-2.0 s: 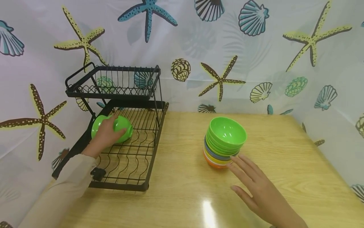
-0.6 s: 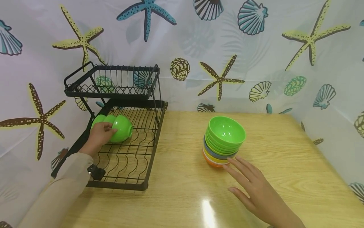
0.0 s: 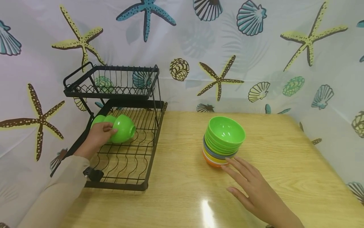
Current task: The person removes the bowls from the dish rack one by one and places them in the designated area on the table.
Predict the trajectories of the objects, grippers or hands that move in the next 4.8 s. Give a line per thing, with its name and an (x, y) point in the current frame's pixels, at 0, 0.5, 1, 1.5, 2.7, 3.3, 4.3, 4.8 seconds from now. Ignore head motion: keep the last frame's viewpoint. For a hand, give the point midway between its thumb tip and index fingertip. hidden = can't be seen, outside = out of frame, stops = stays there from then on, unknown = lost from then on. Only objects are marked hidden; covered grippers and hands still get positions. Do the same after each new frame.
green plastic bowl: (123, 129) (127, 127) (136, 131) (155, 142) (192, 165) (199, 173) (202, 179) (203, 178)
left hand: (120, 126) (125, 124) (133, 127) (151, 141) (182, 172) (188, 179) (189, 184) (190, 182)
right hand: (224, 174) (222, 173) (220, 172) (220, 172) (217, 173) (213, 184) (215, 192) (215, 190)

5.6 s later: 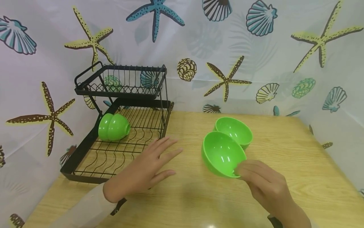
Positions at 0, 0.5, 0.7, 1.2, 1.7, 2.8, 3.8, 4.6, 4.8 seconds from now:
green plastic bowl: (224, 155) (242, 124) (239, 125) (234, 131) stops
left hand: (181, 158) (180, 159) (179, 158) (179, 161) (179, 163) (172, 146) (129, 118) (117, 121) (118, 122)
right hand: (238, 170) (248, 141) (245, 137) (242, 140) (242, 141) (234, 162) (230, 171) (225, 175) (225, 175)

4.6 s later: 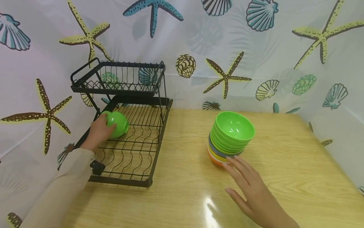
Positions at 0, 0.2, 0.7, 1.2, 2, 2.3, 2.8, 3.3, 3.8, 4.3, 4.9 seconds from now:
green plastic bowl: (117, 125) (118, 125) (118, 124) (120, 123) (123, 123) (126, 124) (131, 126) (145, 132) (159, 147) (177, 162) (199, 172)
left hand: (115, 118) (116, 120) (116, 121) (117, 118) (120, 116) (124, 118) (130, 121) (140, 128) (154, 144) (173, 159) (191, 172)

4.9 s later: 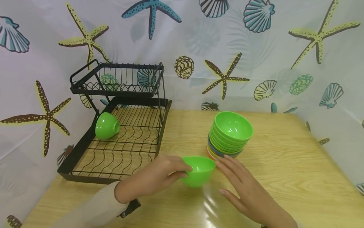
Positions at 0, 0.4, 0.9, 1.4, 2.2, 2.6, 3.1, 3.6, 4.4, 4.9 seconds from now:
green plastic bowl: (198, 171) (203, 175) (207, 176) (206, 175) (207, 173) (208, 172) (224, 149) (243, 119) (235, 125) (235, 125)
left hand: (190, 172) (196, 178) (199, 180) (198, 181) (202, 186) (193, 163) (185, 158) (181, 159) (183, 163) (184, 164)
right hand: (218, 172) (217, 175) (218, 180) (217, 185) (218, 187) (221, 185) (236, 164) (248, 133) (243, 134) (243, 137)

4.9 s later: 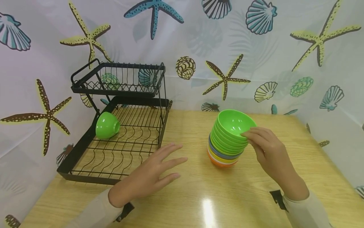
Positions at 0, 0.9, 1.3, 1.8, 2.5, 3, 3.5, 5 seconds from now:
left hand: (185, 165) (192, 165) (186, 153) (165, 134) (131, 114) (113, 115) (106, 120) (110, 119)
right hand: (244, 138) (238, 156) (231, 166) (225, 174) (226, 174) (224, 176) (222, 177) (221, 179)

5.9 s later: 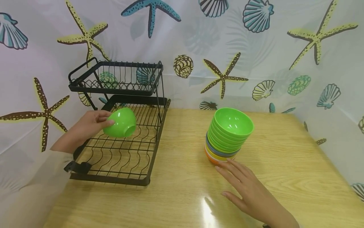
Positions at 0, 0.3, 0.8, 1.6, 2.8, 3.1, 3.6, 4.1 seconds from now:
green plastic bowl: (121, 123) (127, 128) (142, 143) (187, 178) (203, 175) (216, 161) (241, 117) hidden
left hand: (120, 118) (127, 124) (141, 139) (179, 183) (194, 185) (189, 158) (182, 156) unknown
right hand: (217, 176) (217, 176) (217, 175) (212, 182) (218, 185) (232, 174) (249, 136) unknown

